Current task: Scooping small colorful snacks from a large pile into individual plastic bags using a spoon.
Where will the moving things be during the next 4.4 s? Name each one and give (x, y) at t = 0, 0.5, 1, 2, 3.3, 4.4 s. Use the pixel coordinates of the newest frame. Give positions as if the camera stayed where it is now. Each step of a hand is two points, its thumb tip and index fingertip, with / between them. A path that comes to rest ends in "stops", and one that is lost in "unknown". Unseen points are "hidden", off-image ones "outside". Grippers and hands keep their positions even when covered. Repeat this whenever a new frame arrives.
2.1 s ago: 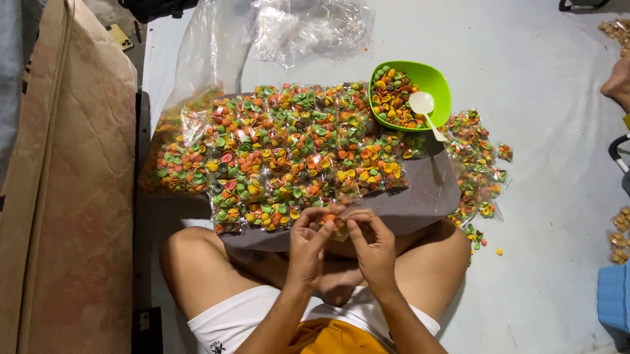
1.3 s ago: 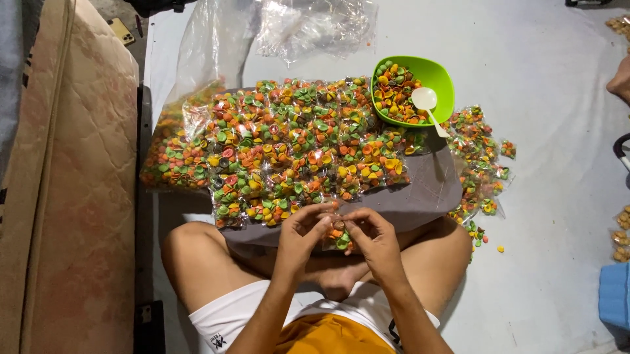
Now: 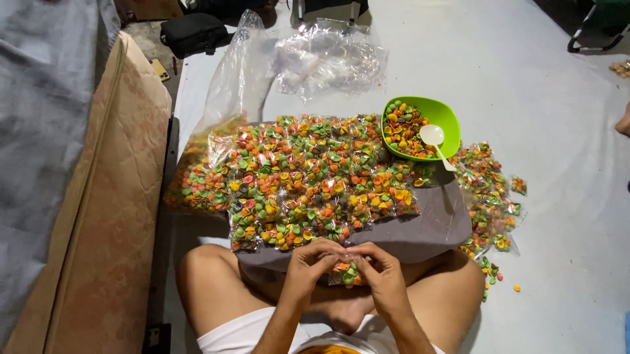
small filled snack packet: (345, 271) (349, 276) (342, 266) (336, 270) (311, 186) (315, 197)
left hand: (339, 258)/(342, 254) (344, 300)/(345, 266) (336, 273)/(334, 260) (333, 277)/(330, 268) (284, 255)/(279, 247) (284, 256)/(281, 247)
right hand: (354, 261)/(348, 254) (357, 264)/(351, 261) (354, 266)/(340, 257) (341, 276)/(341, 269) (299, 187)/(304, 184) (295, 211)/(293, 200)

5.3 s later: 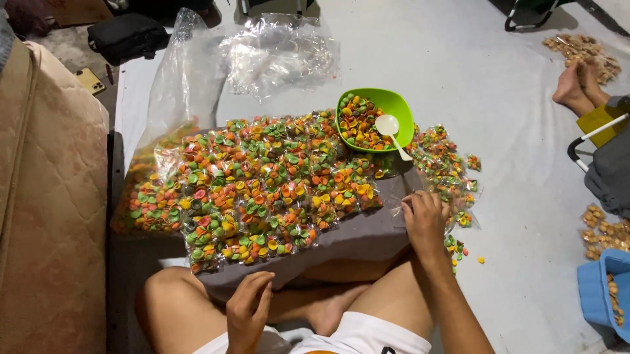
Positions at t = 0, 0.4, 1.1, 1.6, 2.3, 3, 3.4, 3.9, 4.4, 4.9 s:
small clear plastic bag: (402, 206) (418, 195) (320, 274) (314, 281) (298, 272) (301, 280) (303, 282) (305, 275) (299, 245) (299, 238)
left hand: (270, 290)/(272, 277) (284, 291)/(285, 280) (311, 289)/(312, 287) (295, 293)/(300, 281) (289, 278)/(284, 267) (284, 284)/(285, 283) (284, 284)/(287, 279) (283, 278)/(288, 274) (277, 258)/(281, 254) (278, 254)/(280, 253)
right hand: (403, 206)/(407, 201) (415, 209)/(419, 208) (332, 274)/(332, 272) (326, 280)/(324, 278) (310, 288)/(307, 286) (317, 276)/(316, 280) (319, 274)/(314, 274) (321, 263)/(316, 262) (326, 255)/(327, 239) (309, 244)/(311, 243)

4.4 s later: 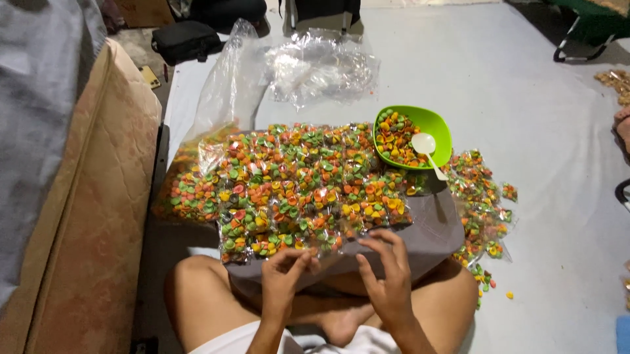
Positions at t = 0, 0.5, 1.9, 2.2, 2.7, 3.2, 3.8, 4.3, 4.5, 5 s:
small clear plastic bag: (332, 247) (333, 239) (314, 234) (312, 225) (315, 218) (320, 222) (317, 226) (322, 229) stops
white plastic spoon: (429, 155) (429, 155) (429, 155) (428, 148) (433, 147) (433, 122) (405, 128) (438, 133) (438, 140) (433, 136)
left hand: (308, 256)/(313, 254) (311, 252)/(313, 251) (293, 243)/(294, 243) (290, 233)/(291, 232) (294, 227)/(295, 229) (299, 232)/(298, 231) (298, 235)/(298, 235) (303, 238)/(303, 237) stops
right hand: (358, 259)/(361, 243) (343, 245)/(345, 245) (438, 183)/(457, 157) (436, 176)/(441, 161) (442, 158)/(446, 157) (447, 128)/(443, 121) (420, 155)/(407, 144) (462, 135)/(453, 133) (471, 136)/(459, 137) (458, 135)/(450, 136)

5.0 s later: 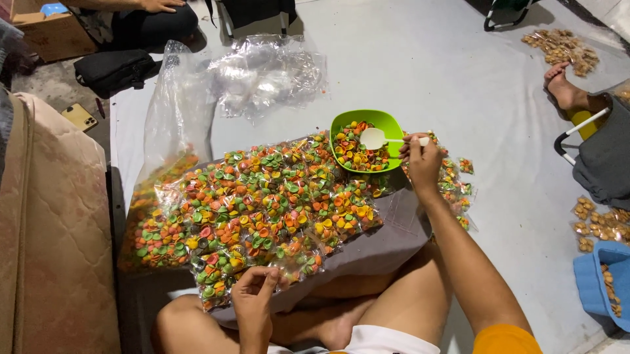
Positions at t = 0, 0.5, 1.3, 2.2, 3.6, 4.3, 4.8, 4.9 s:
small clear plastic bag: (296, 257) (294, 254) (288, 224) (292, 237) (300, 244) stops
white plastic spoon: (390, 140) (386, 142) (383, 151) (334, 205) (408, 125) (386, 126) (389, 131) (390, 133)
left hand: (276, 273)/(277, 272) (273, 272)/(273, 271) (271, 237)/(275, 241) (283, 238)/(290, 228) (291, 254)/(286, 237) (288, 257)/(289, 239) stops
right hand: (413, 137)/(405, 138) (414, 137)/(404, 140) (431, 131)/(419, 139) (370, 189)/(356, 199) (432, 121)/(424, 120) (412, 123)/(404, 123) (419, 128)/(411, 127) (419, 129)/(411, 128)

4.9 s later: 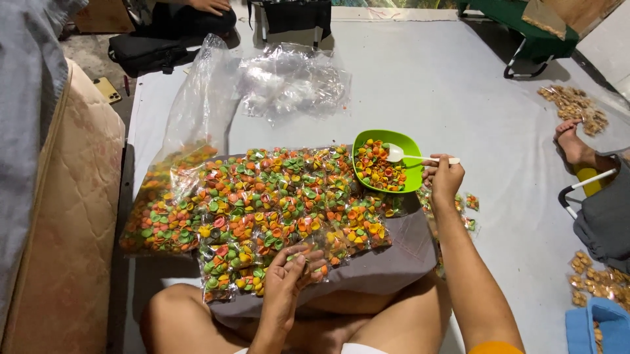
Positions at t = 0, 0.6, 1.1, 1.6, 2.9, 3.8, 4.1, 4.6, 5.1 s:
small clear plastic bag: (317, 250) (311, 248) (311, 240) (319, 220) (324, 213) (327, 224) (326, 226) (324, 227) (324, 221)
white plastic spoon: (414, 156) (412, 160) (421, 159) (429, 160) (384, 182) (378, 195) (373, 199) (370, 203) (438, 154)
left hand: (303, 257)/(307, 248) (298, 253)/(301, 242) (298, 249)/(300, 240) (308, 228)/(307, 217) (318, 218)/(317, 202) (322, 223)/(324, 209) (328, 226)/(325, 211) (326, 224)/(325, 212) (314, 229)/(315, 217)
right hand: (443, 157)/(435, 155) (443, 159)/(436, 157) (454, 157)/(446, 157) (463, 157)/(454, 156) (423, 164)/(407, 174) (415, 175)/(400, 188) (408, 183)/(393, 193) (405, 186)/(391, 197) (478, 141)/(462, 151)

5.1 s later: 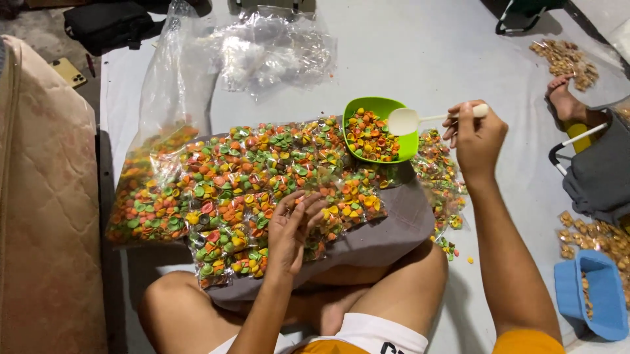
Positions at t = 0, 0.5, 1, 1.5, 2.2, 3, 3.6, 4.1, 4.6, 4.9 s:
white plastic spoon: (428, 118) (416, 127) (419, 127) (409, 126) (370, 153) (354, 178) (353, 184) (355, 189) (389, 159) (422, 115)
right hand: (470, 102)/(452, 113) (446, 122)/(433, 125) (455, 124)/(442, 126) (458, 113)/(443, 119) (416, 128)/(399, 141) (388, 167)/(375, 174) (382, 173)/(373, 184) (385, 176)/(374, 186) (433, 141)/(421, 150) (450, 111)/(441, 111)

